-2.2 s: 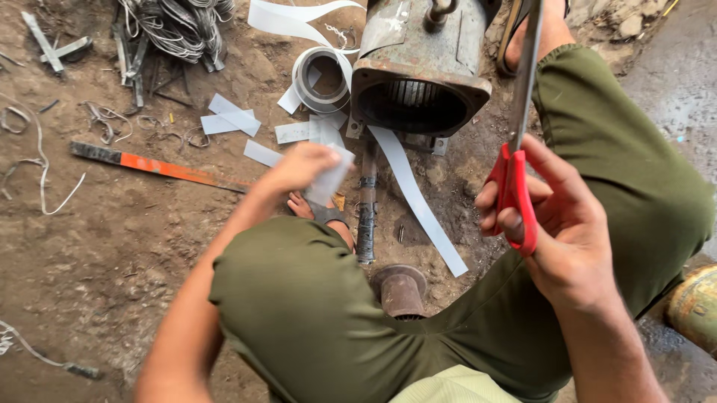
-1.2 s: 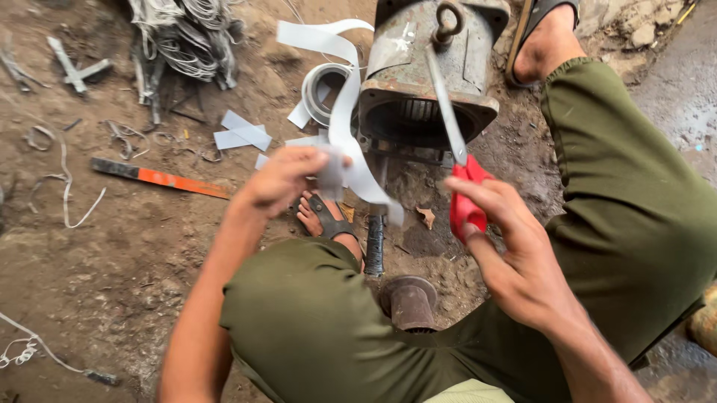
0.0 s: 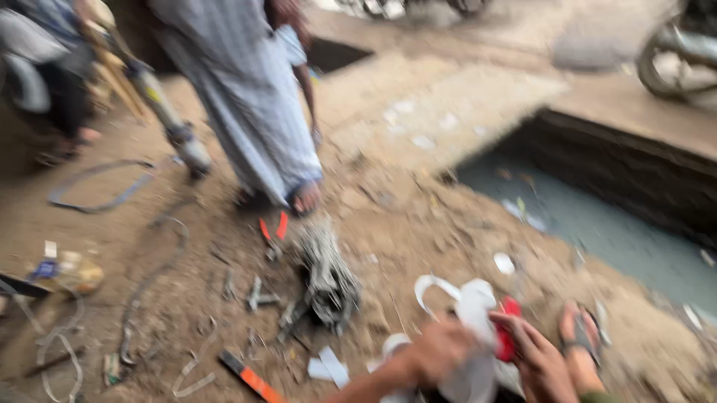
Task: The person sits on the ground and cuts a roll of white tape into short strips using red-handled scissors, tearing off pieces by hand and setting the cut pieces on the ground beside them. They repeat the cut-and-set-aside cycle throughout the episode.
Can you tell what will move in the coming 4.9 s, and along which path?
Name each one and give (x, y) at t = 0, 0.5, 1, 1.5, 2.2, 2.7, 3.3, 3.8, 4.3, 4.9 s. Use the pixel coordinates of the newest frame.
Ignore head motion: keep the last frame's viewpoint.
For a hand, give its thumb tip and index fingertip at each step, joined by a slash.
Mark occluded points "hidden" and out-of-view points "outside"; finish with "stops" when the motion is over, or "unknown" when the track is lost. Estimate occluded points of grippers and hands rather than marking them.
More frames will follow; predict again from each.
red-handled scissors: (507, 319) (516, 334) (536, 339) (510, 359) (568, 342) (541, 346) (512, 356) (517, 348) (515, 355) (522, 356)
roll of white tape with long loose end: (475, 308) (504, 377) (508, 371) (491, 357) (489, 326) (456, 302) outside outside outside (434, 358)
smudged short white tape strip: (473, 364) (468, 349) (483, 387) (474, 356) (514, 357) (494, 360) (496, 394) (495, 394) outside outside
left hand: (480, 348)/(491, 347) (467, 329)/(483, 340) (491, 355)/(496, 362) (474, 324)/(495, 330) (485, 337)/(481, 332) (503, 362)/(464, 297) outside/(492, 393) outside outside outside
right hand: (507, 324)/(494, 314) (510, 372)/(504, 374) (528, 363)/(514, 363) (499, 391)/(494, 398) (538, 381)/(538, 367) (524, 388)/(532, 383) (522, 392)/(521, 392) (515, 393)/(521, 388) (519, 400)/(523, 398) outside

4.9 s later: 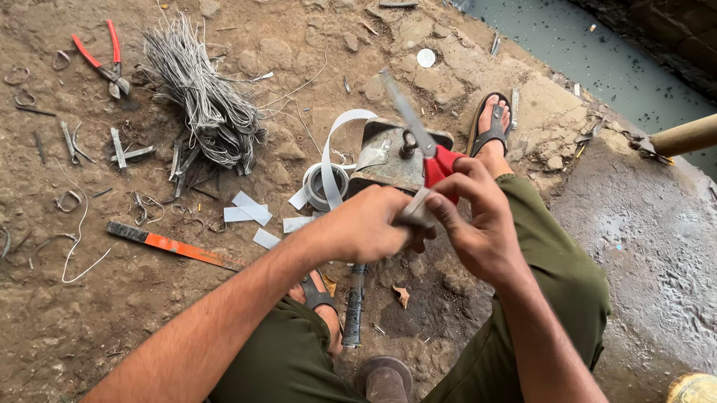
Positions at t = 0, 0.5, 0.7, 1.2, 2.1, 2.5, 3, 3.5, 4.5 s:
red-handled scissors: (431, 153) (438, 147) (443, 145) (478, 133) (457, 137) (407, 152) (412, 152) (417, 151) (382, 172)
roll of white tape with long loose end: (330, 179) (332, 190) (333, 188) (338, 187) (332, 180) (380, 235) (387, 238) (392, 236) (382, 264)
smudged short white tape strip: (416, 208) (423, 206) (420, 205) (412, 204) (395, 195) (360, 162) (369, 163) (371, 162) (379, 213)
left hand: (409, 234)/(424, 236) (421, 223)/(423, 235) (427, 223)/(437, 235) (417, 207)/(429, 223) (405, 192)/(414, 208) (355, 122)/(381, 138) (358, 126)/(387, 139) (361, 124)/(393, 135) (372, 224)/(371, 203)
right hand: (427, 204)/(434, 200) (430, 208)/(435, 200) (434, 204)/(436, 199) (436, 194)/(441, 175) (432, 193)/(430, 175) (388, 211)/(391, 196) (392, 207)/(395, 200) (398, 205)/(400, 200) (395, 224)/(398, 211)

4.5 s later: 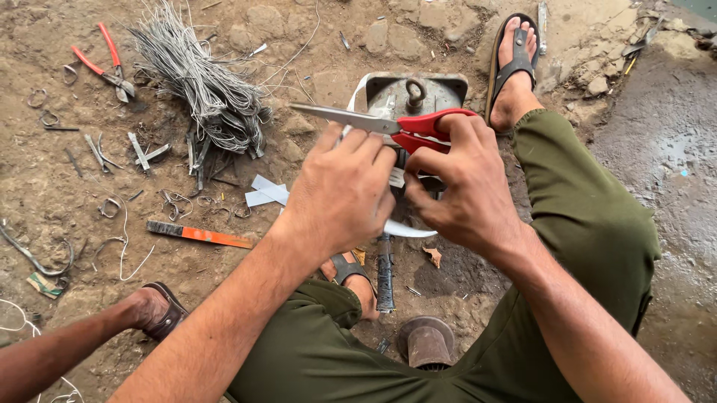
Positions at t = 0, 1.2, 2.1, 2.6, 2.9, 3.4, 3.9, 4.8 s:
red-handled scissors: (390, 127) (368, 152) (488, 90) (429, 282) (425, 251) (435, 243) stops
roll of white tape with long loose end: (403, 229) (403, 249) (433, 172) (411, 188) (435, 189) (439, 196) (441, 195) (440, 190)
smudged short white tape strip: (392, 174) hidden hidden (323, 225) (385, 198) (395, 207) stops
left hand: (386, 188)/(382, 164) (382, 206)/(375, 198) (379, 182)/(371, 192) (360, 196)/(370, 212) (383, 201)/(390, 218) (394, 211)/(394, 231) (393, 209)/(392, 228) (393, 204)/(400, 222)
right hand: (412, 184)/(414, 169) (398, 201)/(395, 183) (482, 175)/(511, 94) (451, 324)/(431, 280) (450, 295)/(430, 248) (458, 294)/(439, 237) (464, 290)/(443, 233) (465, 293)/(445, 234)

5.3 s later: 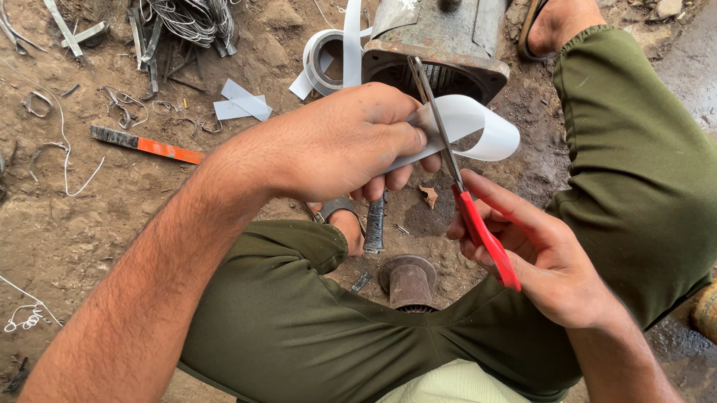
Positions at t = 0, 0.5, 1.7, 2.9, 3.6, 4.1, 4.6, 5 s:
red-handled scissors: (460, 187) (464, 185) (502, 157) (495, 139) (457, 36) outside outside outside
roll of white tape with long loose end: (482, 123) (482, 115) (386, 157) (382, 150) (435, 128) (498, 59) (533, 112) outside
smudged short white tape strip: (421, 132) (422, 128) (284, 106) (364, 169) (398, 203) (347, 174) (444, 68) (453, 87)
short white tape strip: hidden hidden (271, 134) (322, 145) hidden hidden hidden hidden
left hand: (421, 139)/(423, 167) (423, 135)/(432, 169) (302, 85)/(302, 81) (371, 174)/(368, 170) (387, 216)/(388, 203) (355, 186)/(350, 173) outside (482, 23)/outside
right hand: (489, 253)/(472, 180) (491, 246)/(475, 177) (500, 227)/(511, 147) (494, 205)/(505, 134) (493, 72)/(441, 72) outside (480, 110)/(499, 87) (489, 102)/(478, 101)

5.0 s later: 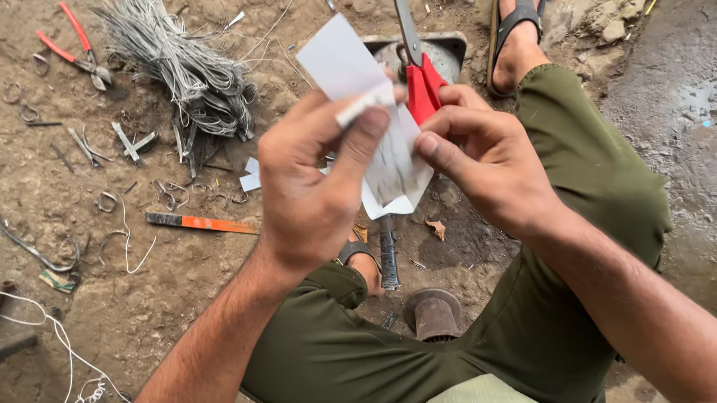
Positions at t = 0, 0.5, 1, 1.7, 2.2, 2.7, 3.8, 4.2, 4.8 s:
red-handled scissors: (416, 62) (405, 71) (420, 63) (420, 63) (420, 63) (421, 63) (421, 62) (423, 61) (429, 55)
roll of white tape with long loose end: (358, 84) (389, 200) (409, 205) (411, 209) (409, 209) (412, 210) (411, 207) (412, 206) (415, 201)
smudged short white tape strip: (387, 151) (369, 116) (378, 123) (377, 123) (377, 123) (379, 124) (375, 122) (375, 122) (362, 113)
left hand: (378, 118)/(391, 96) (372, 102)/(306, 18) (363, 98)/(341, 42) (358, 99)/(335, 42) (357, 99)/(333, 39) (359, 99)/(335, 46) (354, 94)/(323, 39) (355, 97)/(323, 37) (334, 90)/(299, 33)
right hand: (422, 154)/(419, 153) (405, 168)/(409, 157) (417, 156)/(420, 149) (419, 156)/(423, 151) (421, 155)/(422, 152) (423, 155)/(425, 152) (423, 154)/(425, 148) (424, 154)/(425, 147) (431, 149)/(429, 141)

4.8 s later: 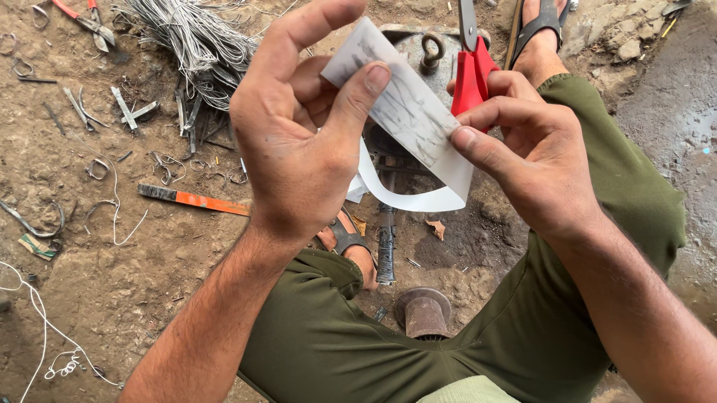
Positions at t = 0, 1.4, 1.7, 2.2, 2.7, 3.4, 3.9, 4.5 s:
red-handled scissors: (469, 46) (470, 41) (473, 40) (483, 33) (443, 61) (387, 121) (378, 138) (390, 136)
roll of white tape with long loose end: (450, 193) (452, 188) (456, 186) (464, 181) (457, 179) (440, 186) (437, 195) (449, 191)
smudged short white tape strip: (398, 98) (391, 96) (393, 94) (400, 92) (426, 149) hidden hidden hidden
left hand: (378, 69)/(350, 3) (369, 65)/(340, 13) (374, 65)/(343, 12) (379, 87)/(337, 11) (413, 158)/(417, 113) (399, 197)/(376, 198) (401, 204)/(392, 208) (402, 205)/(396, 212)
right hand: (459, 144)/(457, 136) (458, 146)/(457, 133) (459, 142)/(461, 130) (461, 134)/(465, 120) (442, 152)/(445, 136) (419, 186)/(416, 165) (418, 201)/(411, 181) (422, 200)/(421, 183)

